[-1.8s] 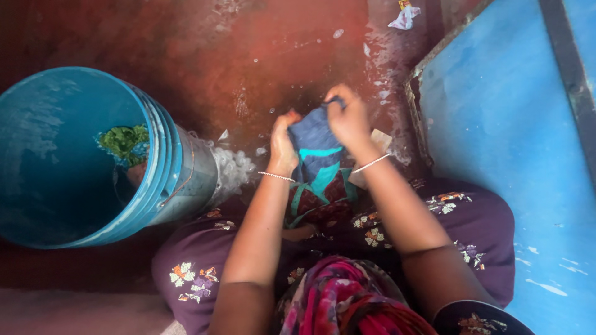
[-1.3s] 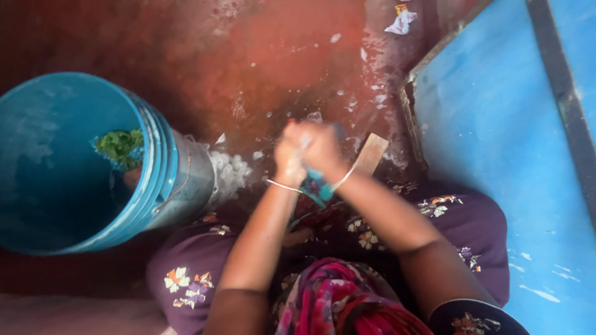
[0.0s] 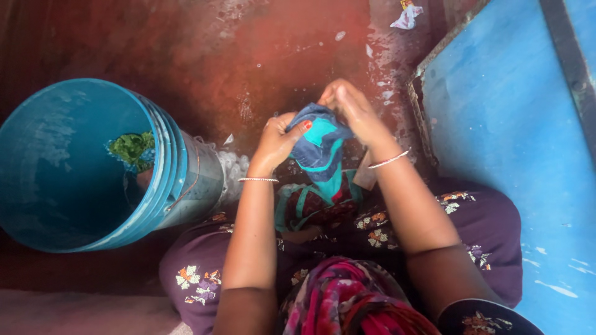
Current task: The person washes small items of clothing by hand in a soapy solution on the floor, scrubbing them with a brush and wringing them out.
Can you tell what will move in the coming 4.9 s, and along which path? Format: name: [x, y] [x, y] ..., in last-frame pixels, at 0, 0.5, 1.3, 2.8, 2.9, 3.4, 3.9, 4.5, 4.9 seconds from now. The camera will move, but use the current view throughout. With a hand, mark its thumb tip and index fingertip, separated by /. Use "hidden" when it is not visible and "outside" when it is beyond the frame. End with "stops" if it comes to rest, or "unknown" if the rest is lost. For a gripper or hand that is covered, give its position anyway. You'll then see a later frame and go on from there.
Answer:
navy cloth with turquoise and red square pattern: [319, 144] [304, 121] [315, 152] [314, 163] [307, 154] [314, 136] [317, 184] [315, 163] [309, 158]
left hand: [311, 126]/[311, 127] [280, 106]/[290, 108] [298, 110]/[302, 122] [319, 126]/[320, 135] [300, 115]/[306, 121] [265, 102]/[279, 116] [288, 119]/[291, 134] [292, 120]/[296, 131] [283, 115]/[290, 133]
right hand: [336, 88]/[326, 101] [317, 126]/[315, 121] [326, 96]/[322, 112] [324, 109]/[317, 117] [324, 123]/[317, 124] [318, 106]/[320, 102] [300, 128]/[302, 136] [302, 122]/[305, 135] [305, 126]/[305, 134]

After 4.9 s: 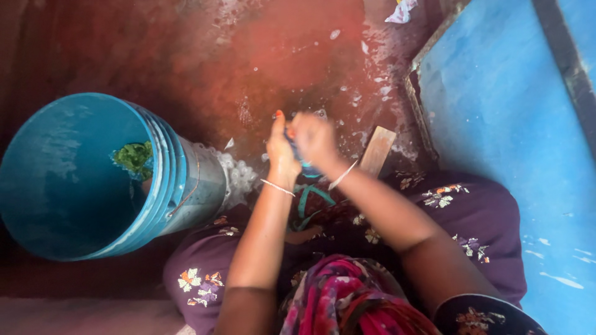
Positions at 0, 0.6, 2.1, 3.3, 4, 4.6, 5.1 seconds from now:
navy cloth with turquoise and red square pattern: [304, 158] [316, 130] [322, 175] [298, 134] [314, 144] [317, 162] [308, 142]
left hand: [276, 116]/[284, 134] [316, 129]/[295, 102] [293, 115]/[302, 130] [291, 114]/[295, 113] [272, 116]/[284, 128] [288, 116]/[300, 127] [305, 135]/[296, 122]
right hand: [297, 127]/[298, 135] [330, 89]/[319, 109] [283, 139]/[286, 143] [311, 126]/[312, 122] [275, 154]/[285, 146] [310, 97]/[311, 112] [313, 121]/[312, 99]

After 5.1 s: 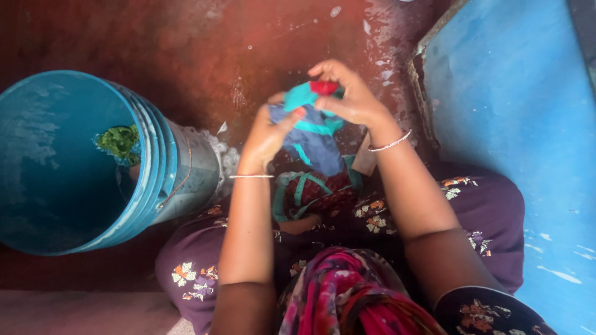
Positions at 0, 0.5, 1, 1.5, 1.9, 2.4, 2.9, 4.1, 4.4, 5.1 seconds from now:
navy cloth with turquoise and red square pattern: [309, 126] [276, 104] [293, 96] [303, 134] [306, 134] [311, 106] [325, 93] [308, 81] [328, 82] [323, 97]
left hand: [306, 118]/[297, 104] [234, 92]/[244, 74] [262, 90]/[259, 81] [285, 101]/[296, 103] [294, 103]/[302, 100] [271, 89]/[280, 86] [292, 95]/[280, 82] [268, 97]/[252, 67] [245, 90]/[232, 85] [215, 97]/[213, 98]
right hand: [316, 103]/[315, 80] [326, 104]/[301, 101] [323, 83]/[318, 68] [295, 106]/[300, 115] [301, 96]/[307, 109] [361, 56]/[355, 69] [355, 49]/[327, 62] [358, 49]/[353, 51] [414, 28]/[404, 30] [423, 36]/[417, 37]

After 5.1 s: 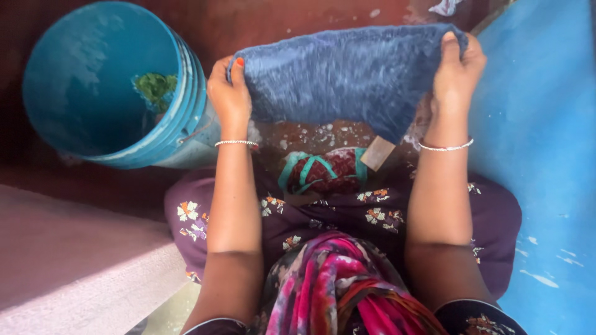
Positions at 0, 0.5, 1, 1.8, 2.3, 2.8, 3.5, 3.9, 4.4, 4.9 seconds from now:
navy cloth with turquoise and red square pattern: [340, 79] [332, 78] [330, 108] [332, 142] [344, 138] [330, 89] [305, 69] [301, 63] [307, 75] [325, 73]
wooden scrub brush: [379, 152] [379, 152] [379, 152] [379, 152] [379, 152] [379, 152] [394, 140] [396, 113] [380, 109] [372, 93]
left hand: [239, 61]/[237, 62] [228, 62]/[236, 57] [300, 108]/[276, 72] [299, 82]/[311, 99] [311, 92]/[319, 108] [264, 73]/[260, 61] [289, 116]/[288, 103] [272, 130]/[270, 123] [286, 140]/[282, 132] [301, 147]/[317, 135]
right hand: [447, 36]/[442, 36] [447, 38]/[437, 29] [377, 68]/[384, 67] [319, 96]/[318, 96] [310, 105]/[309, 116] outside/[424, 19] [399, 113]/[410, 113] [382, 99]/[416, 92] [367, 97]/[391, 82] [360, 86]/[379, 59]

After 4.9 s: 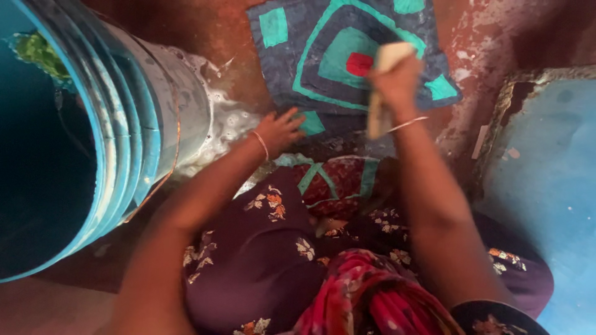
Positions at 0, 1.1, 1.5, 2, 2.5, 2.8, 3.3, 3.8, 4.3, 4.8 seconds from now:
wooden scrub brush: [386, 88] [282, 106] [420, 70] [437, 105] [330, 112] [427, 78] [413, 42] [271, 79] [321, 27] [406, 24]
left hand: [279, 146]/[303, 132] [262, 128]/[263, 113] [264, 132]/[268, 118] [262, 140]/[264, 120] [261, 141]/[266, 122] [262, 142]/[268, 121] [257, 142]/[264, 121] [258, 141]/[265, 119] [253, 137]/[266, 120] [250, 137]/[266, 120]
right hand: [373, 72]/[413, 44] [299, 118]/[290, 99] [385, 83]/[404, 59] [403, 111]/[416, 101] [325, 136]/[335, 103] [399, 85]/[431, 68] [384, 71]/[392, 52] [292, 101]/[286, 81] [310, 56]/[320, 46] [383, 46]/[401, 22]

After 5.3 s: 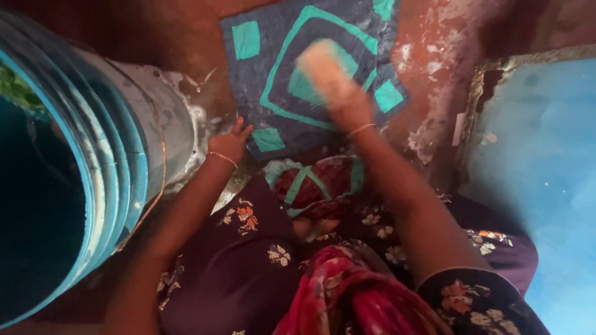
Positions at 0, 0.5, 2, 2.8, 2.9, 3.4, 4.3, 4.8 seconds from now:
wooden scrub brush: [328, 77] [268, 129] [351, 113] [354, 125] [353, 121] [354, 138] [346, 126] [350, 123]
left hand: [237, 144]/[249, 124] [233, 138]/[247, 121] [306, 174]/[287, 125] [259, 111]/[223, 69] [253, 102]/[209, 55] [238, 83]/[191, 35] [246, 104]/[206, 56] [258, 122]/[234, 91]
right hand: [332, 98]/[334, 83] [286, 146]/[278, 126] [341, 114]/[338, 117] [344, 123]/[342, 124] [343, 119]/[341, 120] [340, 127]/[336, 132] [336, 122]/[334, 125] [340, 122]/[339, 123]

